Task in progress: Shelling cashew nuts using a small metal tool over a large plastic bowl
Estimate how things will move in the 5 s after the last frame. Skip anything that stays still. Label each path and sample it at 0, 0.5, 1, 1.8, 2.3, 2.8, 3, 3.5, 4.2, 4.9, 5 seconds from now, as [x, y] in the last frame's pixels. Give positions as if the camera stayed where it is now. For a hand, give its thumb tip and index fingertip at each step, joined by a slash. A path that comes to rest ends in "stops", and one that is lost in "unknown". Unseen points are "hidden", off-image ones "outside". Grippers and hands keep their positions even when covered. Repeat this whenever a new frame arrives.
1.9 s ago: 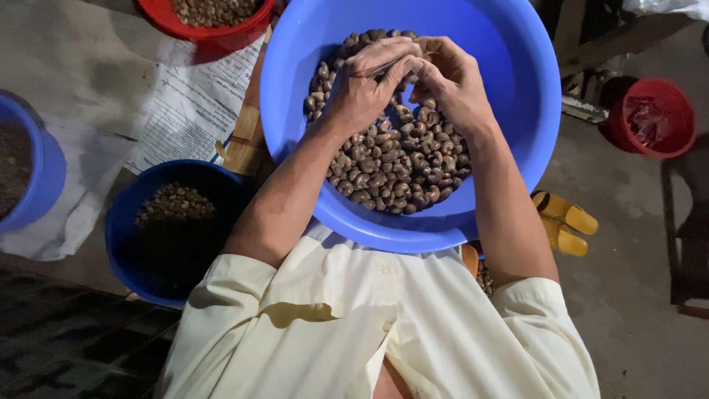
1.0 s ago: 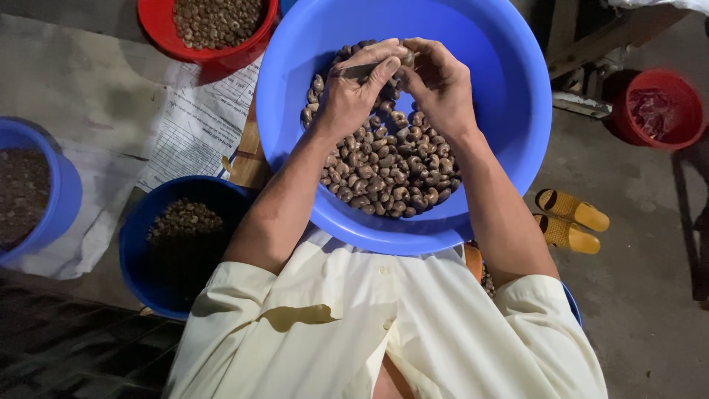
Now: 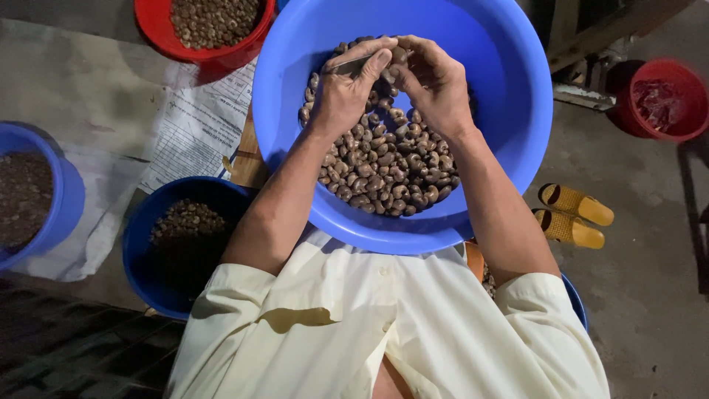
left hand: [386, 56]/[398, 44] [391, 62]/[403, 51] [389, 57]/[403, 48] [385, 54]/[396, 43] [384, 53]/[395, 43] [393, 61]/[402, 53] [388, 58]/[399, 48] [395, 67]/[402, 51] [398, 69]/[407, 55] stops
right hand: [392, 68]/[397, 43] [393, 67]/[396, 43] [401, 61]/[399, 42] [394, 65]/[397, 45] [395, 66]/[394, 49] [393, 67]/[394, 52] [396, 64]/[390, 53] [411, 55]/[399, 69] [410, 59]/[397, 69] [413, 55]/[400, 58] [414, 53]/[404, 64]

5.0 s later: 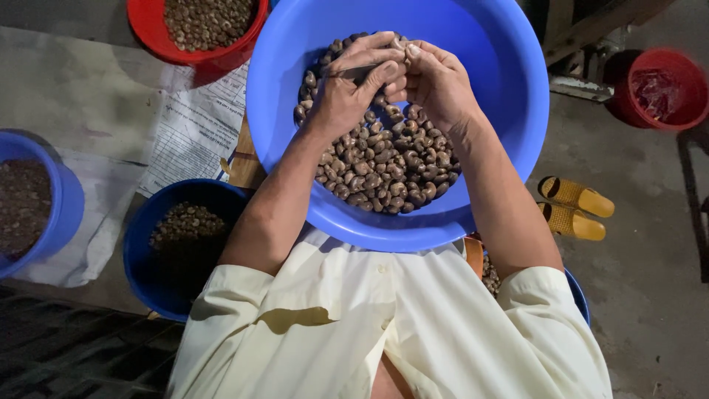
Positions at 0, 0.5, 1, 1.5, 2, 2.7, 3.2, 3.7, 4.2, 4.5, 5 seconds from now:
small metal shelling knife: [356, 72] [357, 72] [354, 71] [352, 73] [355, 73] [367, 77] [371, 76] [368, 79] [369, 79] [364, 77] [350, 72]
brown cashew nut: [403, 47] [404, 45] [409, 50] [408, 51] [451, 41] hidden hidden hidden hidden hidden hidden
left hand: [391, 65]/[400, 53] [393, 67]/[401, 54] [392, 64]/[404, 51] [393, 65]/[403, 56] [381, 58]/[388, 52] [387, 65]/[390, 55] [392, 66]/[393, 55] [384, 69]/[387, 61] [384, 69]/[386, 58] [382, 67]/[386, 54] [383, 61]/[389, 50]
right hand: [408, 49]/[397, 60] [406, 50]/[398, 59] [411, 56]/[404, 63] [408, 54]/[405, 70] [463, 33]/[449, 34] [520, 248]/[518, 254] [595, 204]/[586, 199] [400, 109]/[405, 100] [387, 121]/[391, 103] [384, 75]/[378, 78] [386, 66]/[383, 46]

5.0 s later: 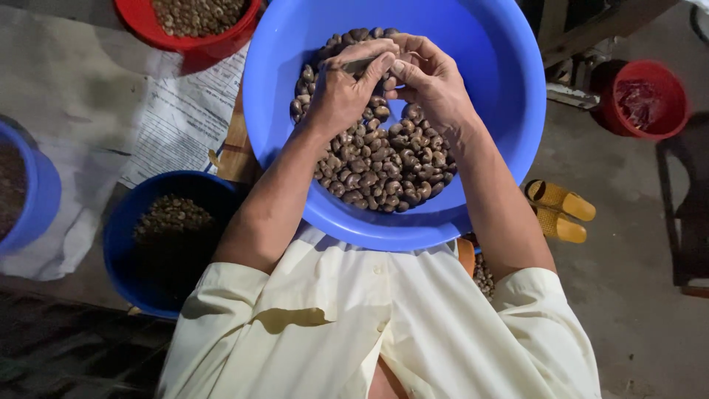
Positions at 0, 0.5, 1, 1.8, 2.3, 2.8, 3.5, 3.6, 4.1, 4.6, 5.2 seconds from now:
right hand: [391, 62]/[388, 42] [401, 62]/[400, 37] [399, 62]/[402, 43] [396, 67]/[397, 48] [398, 67]/[399, 47] [398, 65]/[405, 47] [392, 69]/[398, 51] [392, 68]/[401, 53] [391, 69]/[408, 64] [390, 69]/[403, 61] [391, 67]/[396, 67]

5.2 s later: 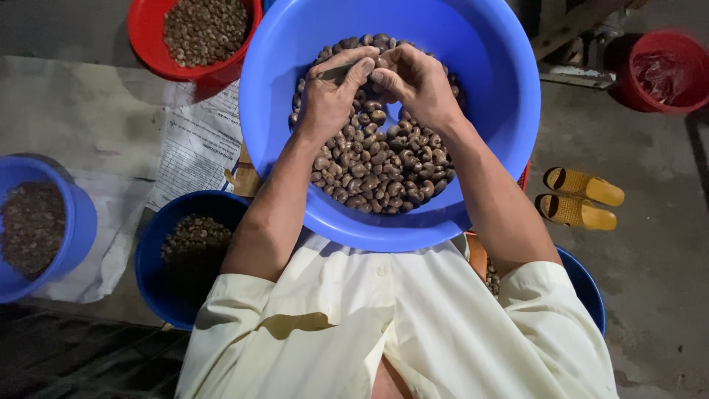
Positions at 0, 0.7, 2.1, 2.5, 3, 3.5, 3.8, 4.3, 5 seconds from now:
right hand: [374, 71]/[380, 71] [384, 62]/[373, 66] [385, 61]/[376, 71] [388, 58]/[377, 71] [379, 69]/[371, 46] [378, 68]/[377, 49] [380, 67]/[380, 49] [379, 66]/[378, 46] [380, 65]/[378, 52]

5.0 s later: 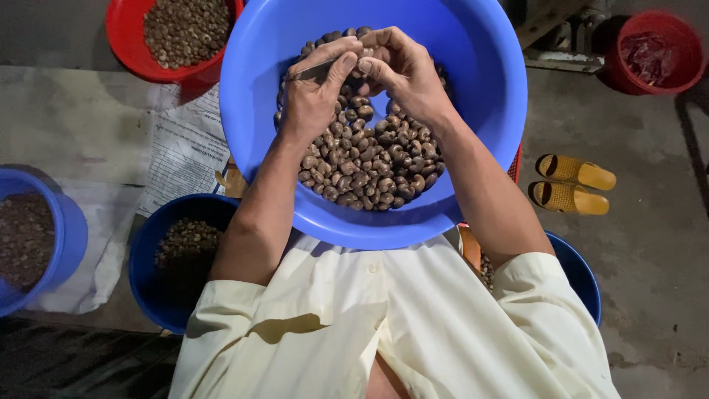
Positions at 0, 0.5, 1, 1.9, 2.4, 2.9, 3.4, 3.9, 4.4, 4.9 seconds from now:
small metal shelling knife: [316, 72] [316, 73] [314, 71] [335, 107] [296, 145] [288, 142] [287, 144] [275, 144] stops
left hand: [352, 57]/[359, 45] [351, 58]/[357, 45] [346, 55]/[353, 44] [355, 98]/[359, 85] [316, 130]/[319, 119] [306, 129]/[318, 115] [313, 129]/[321, 115] [305, 126]/[313, 110] [311, 128]/[318, 111] [306, 131]/[317, 114]
right hand: [361, 61]/[359, 47] [359, 68]/[368, 57] [370, 64]/[377, 47] [523, 238]/[522, 246] [559, 223]/[561, 226] [418, 152]/[387, 127] [359, 148]/[346, 141] [335, 125]/[325, 118] [324, 124]/[315, 102] [316, 132]/[312, 99]

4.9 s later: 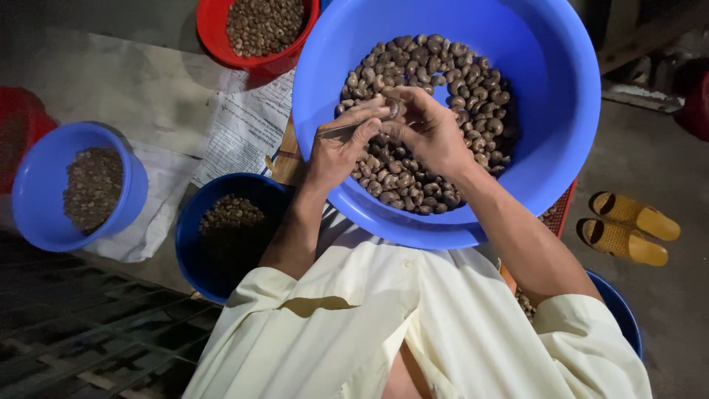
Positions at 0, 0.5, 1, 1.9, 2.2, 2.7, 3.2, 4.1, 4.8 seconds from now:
small metal shelling knife: [340, 131] [343, 133] [344, 133] [344, 135] [345, 135] [341, 134] [344, 135] [351, 137] [354, 136]
right hand: [382, 126]/[384, 95] [378, 131]/[399, 110] [382, 126]/[408, 118] [392, 117]/[387, 99] [392, 122]/[386, 93] [389, 123]/[384, 103] [396, 122]/[391, 104] [572, 280]/[566, 281] [444, 129]/[434, 109]

